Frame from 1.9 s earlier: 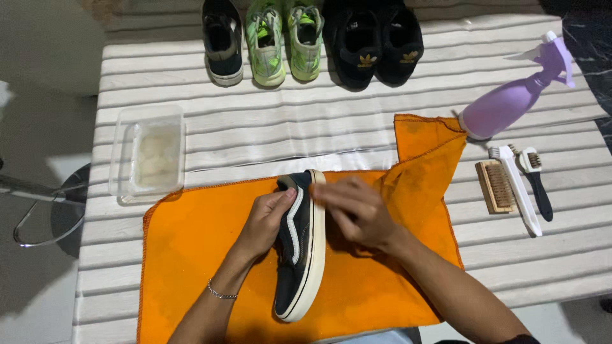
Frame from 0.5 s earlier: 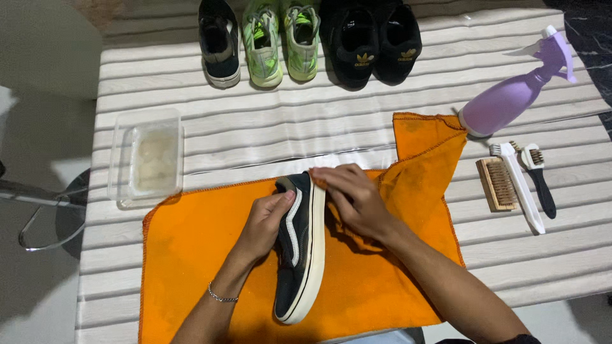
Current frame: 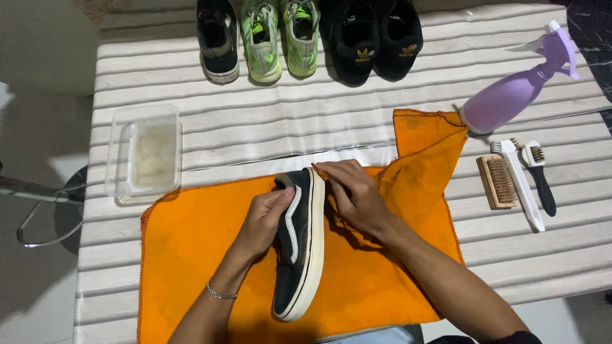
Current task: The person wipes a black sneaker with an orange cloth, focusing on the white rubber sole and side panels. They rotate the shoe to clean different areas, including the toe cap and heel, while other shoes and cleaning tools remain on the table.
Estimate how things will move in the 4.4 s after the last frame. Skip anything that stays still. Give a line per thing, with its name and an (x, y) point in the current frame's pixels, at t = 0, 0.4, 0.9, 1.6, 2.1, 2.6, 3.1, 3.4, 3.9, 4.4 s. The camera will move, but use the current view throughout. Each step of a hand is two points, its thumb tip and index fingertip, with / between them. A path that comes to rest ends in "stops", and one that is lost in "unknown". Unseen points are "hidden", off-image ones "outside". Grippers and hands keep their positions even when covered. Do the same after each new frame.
right hand: (335, 179)/(316, 164) (327, 187)/(309, 177) (332, 184)/(312, 170) (330, 186)/(310, 174) (330, 188)/(311, 177) (331, 182)/(313, 171) (328, 184)/(312, 175) (328, 190)/(312, 184) (321, 235)/(311, 237) (331, 215)/(313, 213)

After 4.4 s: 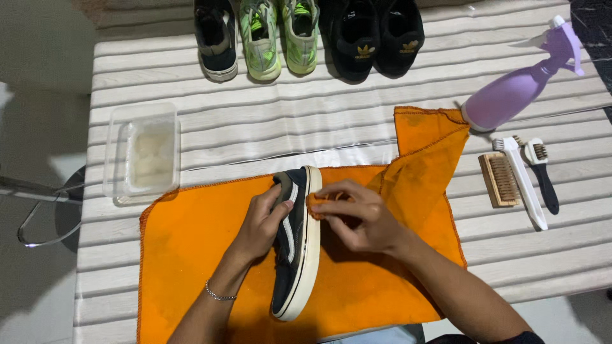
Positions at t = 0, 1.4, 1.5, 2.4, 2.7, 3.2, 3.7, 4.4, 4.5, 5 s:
black sneaker with white stripe: (296, 243) (297, 243) (296, 243) (296, 243) (296, 243) (297, 243) (303, 244) (310, 246) stops
stained orange wiping cloth: (418, 171) (417, 171) (416, 171) (409, 178) (408, 179) (412, 176) (411, 173) (408, 173) stops
left hand: (288, 201)/(295, 207) (286, 201)/(294, 208) (286, 201)/(296, 206) (290, 201)/(278, 213) (286, 200)/(294, 208) (286, 200)/(296, 207) (297, 202)/(305, 195) (304, 205)/(321, 214) (313, 205)/(297, 225) (319, 205)/(306, 224)
right hand: (330, 214)/(312, 213) (324, 200)/(310, 197) (323, 204)/(311, 201) (325, 245)/(308, 249) (322, 260)/(303, 258) (317, 237)/(302, 235) (313, 226)/(300, 223) (328, 235)/(306, 231) (334, 249)/(312, 247) (340, 255)/(321, 252)

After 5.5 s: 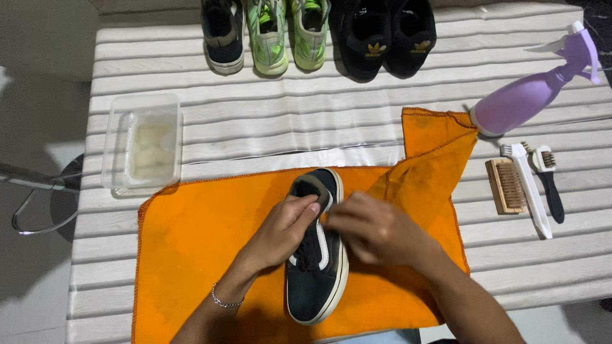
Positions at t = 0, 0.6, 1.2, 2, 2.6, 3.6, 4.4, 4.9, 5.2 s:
left hand: (312, 202)/(326, 215) (319, 203)/(317, 192) (318, 205)/(319, 207) (319, 208)/(308, 220) (319, 207)/(310, 219) (310, 202)/(302, 220) stops
right hand: (344, 231)/(324, 225) (341, 186)/(329, 183) (336, 187)/(329, 182) (339, 206)/(327, 202) (343, 210)/(326, 210) (346, 224)/(335, 230) (340, 215)/(331, 214) (337, 220)/(333, 218) (341, 231)/(337, 232)

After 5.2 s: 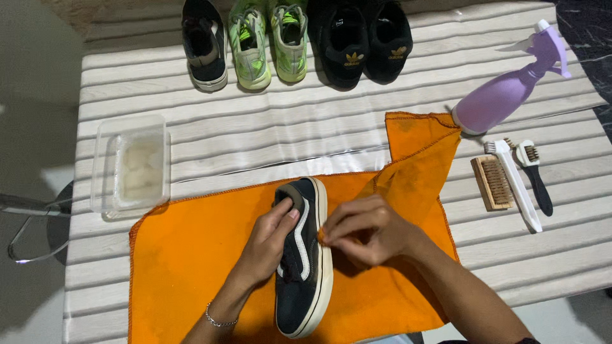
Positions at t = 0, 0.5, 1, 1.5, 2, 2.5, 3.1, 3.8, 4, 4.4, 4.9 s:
stained orange wiping cloth: (411, 176) (412, 175) (410, 178) (410, 177) (411, 177) (410, 176) (409, 176) (411, 176) (410, 176) (399, 192) (397, 198)
left hand: (298, 211)/(291, 229) (297, 211)/(300, 193) (293, 206)/(296, 203) (291, 209)/(296, 201) (292, 208)/(296, 200) (296, 208)/(292, 191) (294, 208)/(297, 196) (297, 208)/(295, 194) (291, 209)/(294, 198) (295, 207)/(287, 221) (297, 207)/(290, 220)
right hand: (328, 241)/(324, 243) (324, 223)/(317, 226) (320, 247)/(316, 247) (319, 216)/(309, 217) (318, 197)/(307, 191) (317, 191)/(308, 184) (321, 180)/(309, 174) (320, 178)/(309, 172) (313, 225)/(308, 223) (322, 282)/(308, 285) (299, 327)/(293, 318)

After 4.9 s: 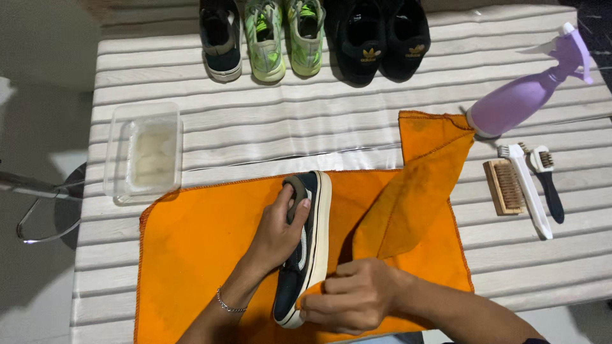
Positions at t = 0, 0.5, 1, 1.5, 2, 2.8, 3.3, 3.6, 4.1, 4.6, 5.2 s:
black sneaker with white stripe: (303, 249) (303, 248) (304, 249) (304, 248) (304, 249) (314, 243) (316, 237) (315, 238) (314, 239) (315, 239) (298, 239)
stained orange wiping cloth: (412, 194) (412, 192) (411, 193) (411, 194) (413, 191) (424, 190) (410, 215) (404, 215) (414, 200) stops
left hand: (308, 200)/(300, 213) (307, 200)/(301, 211) (306, 200)/(301, 212) (307, 200)/(300, 211) (307, 200)/(300, 213) (331, 213)/(310, 190) (333, 218)/(321, 194) (334, 219)/(323, 197) (334, 219)/(322, 201) (333, 216)/(321, 202) (314, 252)/(282, 237)
right hand: (309, 318)/(303, 309) (323, 300)/(310, 294) (312, 321)/(302, 315) (315, 306)/(309, 306) (328, 274)/(313, 281) (341, 237)/(331, 222) outside/(312, 330) (327, 336)/(318, 325) (356, 282)/(346, 278) (359, 303)/(339, 311) (350, 293)/(348, 286)

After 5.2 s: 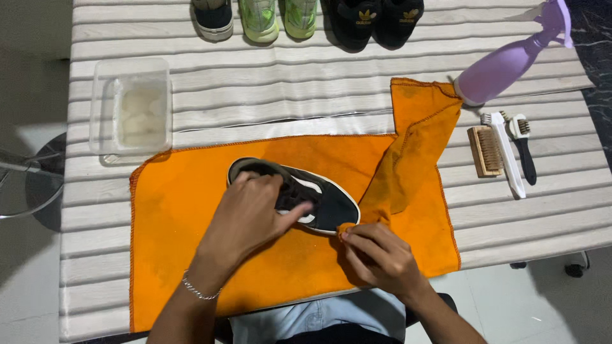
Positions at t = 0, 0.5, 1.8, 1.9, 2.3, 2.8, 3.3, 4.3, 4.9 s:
black sneaker with white stripe: (295, 197) (305, 211) (304, 199) (304, 200) (303, 199) (303, 199) (303, 199) stops
stained orange wiping cloth: (407, 155) (419, 151) (413, 155) (406, 164) (411, 153) (411, 158) (413, 157) (408, 155) (427, 136)
left hand: (311, 208)/(278, 196) (302, 199)/(282, 208) (298, 182)/(275, 203) (298, 183)/(276, 202) (296, 181)/(278, 202) (298, 180)/(275, 201) (297, 182)/(276, 202) (295, 182)/(288, 202) (299, 184)/(287, 204)
right hand: (344, 245)/(344, 237) (371, 190)/(367, 185) (301, 228)/(303, 225) (299, 259)/(284, 254) (301, 233)/(302, 223) (306, 244)/(296, 238) (311, 240)/(305, 232) (304, 240)/(296, 240) (356, 174)/(347, 170)

